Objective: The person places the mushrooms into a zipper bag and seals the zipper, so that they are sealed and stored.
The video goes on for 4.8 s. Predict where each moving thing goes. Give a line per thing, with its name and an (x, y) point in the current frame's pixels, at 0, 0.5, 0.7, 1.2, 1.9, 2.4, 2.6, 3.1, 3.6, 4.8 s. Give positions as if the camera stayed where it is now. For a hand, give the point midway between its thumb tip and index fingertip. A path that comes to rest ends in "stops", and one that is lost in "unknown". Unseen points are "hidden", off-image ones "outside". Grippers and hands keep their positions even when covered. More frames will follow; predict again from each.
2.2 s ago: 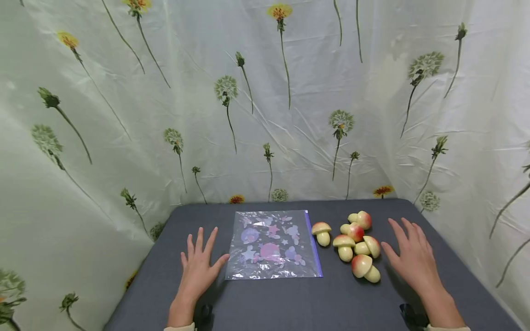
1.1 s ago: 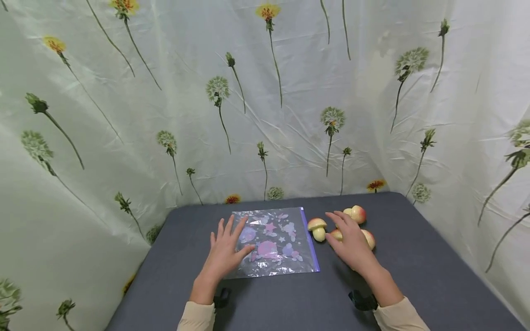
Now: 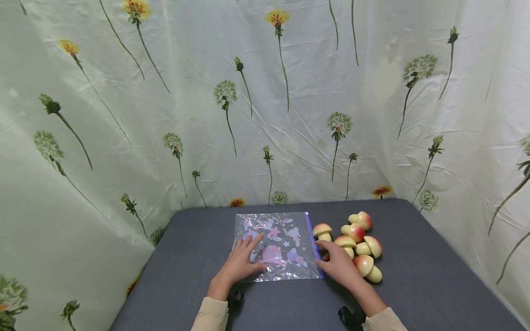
left hand: (262, 252) (261, 257) (261, 258) (260, 258) (258, 257) (259, 256) (259, 256) (277, 237) (307, 234) (302, 241)

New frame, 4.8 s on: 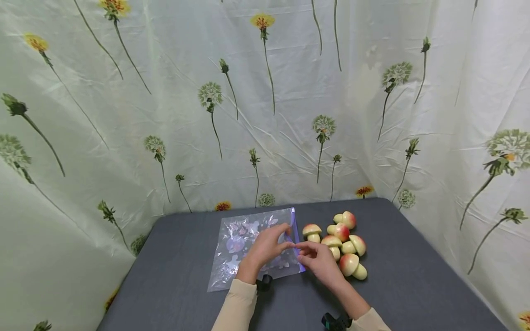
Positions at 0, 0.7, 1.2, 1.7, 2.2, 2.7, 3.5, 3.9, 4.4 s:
red-capped toy mushroom: (312, 233) (312, 233) (312, 233) (312, 233) (312, 233) (311, 234) (307, 235) (302, 239) (299, 244)
left hand: (290, 242) (289, 244) (287, 243) (285, 242) (283, 239) (281, 239) (279, 240) stops
right hand: (294, 254) (292, 255) (292, 253) (302, 241) (307, 233) (309, 231) (305, 233) (301, 238) (296, 243)

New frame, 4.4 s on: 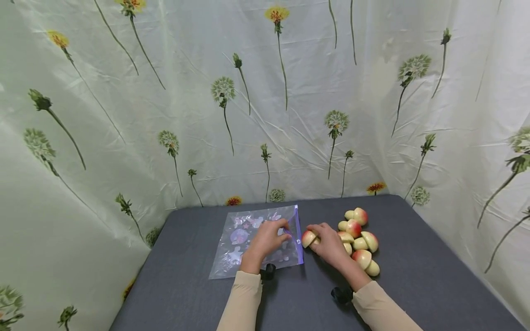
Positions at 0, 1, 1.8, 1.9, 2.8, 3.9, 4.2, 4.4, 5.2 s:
red-capped toy mushroom: (311, 239) (310, 241) (310, 241) (310, 241) (312, 236) (309, 229) (308, 227) (306, 226) (304, 222)
right hand: (308, 238) (306, 241) (308, 241) (309, 240) (310, 237) (307, 230) (306, 227) (305, 226) (302, 223)

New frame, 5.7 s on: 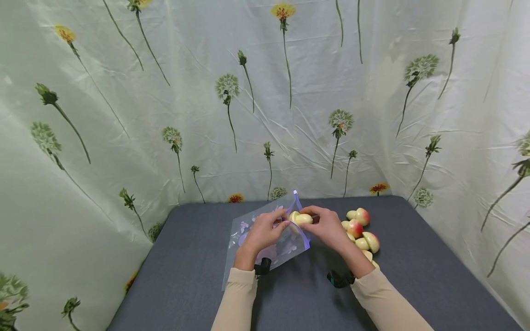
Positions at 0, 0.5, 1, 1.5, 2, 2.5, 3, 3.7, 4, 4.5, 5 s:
red-capped toy mushroom: (301, 220) (297, 221) (286, 233) (268, 242) (266, 245) stops
right hand: (297, 220) (295, 220) (292, 220) (297, 218) (303, 218) (311, 219) (320, 220) (332, 228) (335, 229) stops

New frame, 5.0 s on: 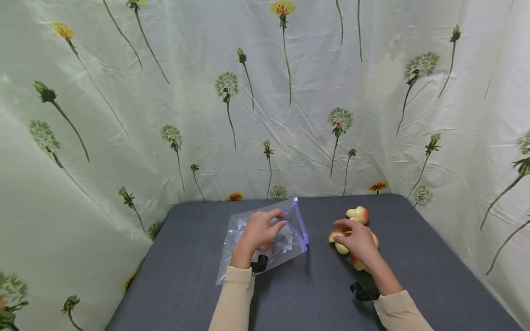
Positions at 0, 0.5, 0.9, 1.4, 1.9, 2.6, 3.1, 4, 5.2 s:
red-capped toy mushroom: (340, 242) (334, 243) (320, 245) (317, 247) (317, 246) (317, 246) (317, 245) (318, 242) (319, 237)
right hand: (333, 232) (331, 236) (322, 240) (315, 244) (315, 246) (315, 246) (316, 243) (317, 241) (319, 236)

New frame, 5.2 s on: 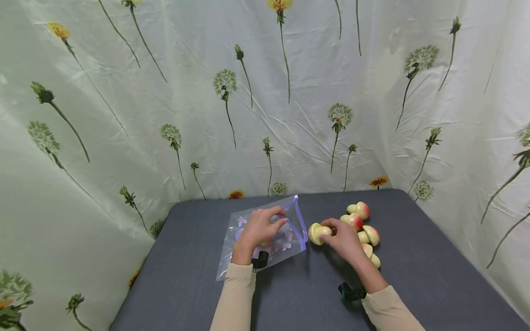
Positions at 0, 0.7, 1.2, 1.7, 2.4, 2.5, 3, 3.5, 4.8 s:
red-capped toy mushroom: (320, 234) (318, 226) (314, 223) (309, 221) (301, 222) (300, 222) (293, 226) (286, 234) (275, 243)
right hand: (320, 232) (318, 225) (314, 222) (309, 221) (300, 221) (300, 221) (293, 224) (288, 229) (290, 229)

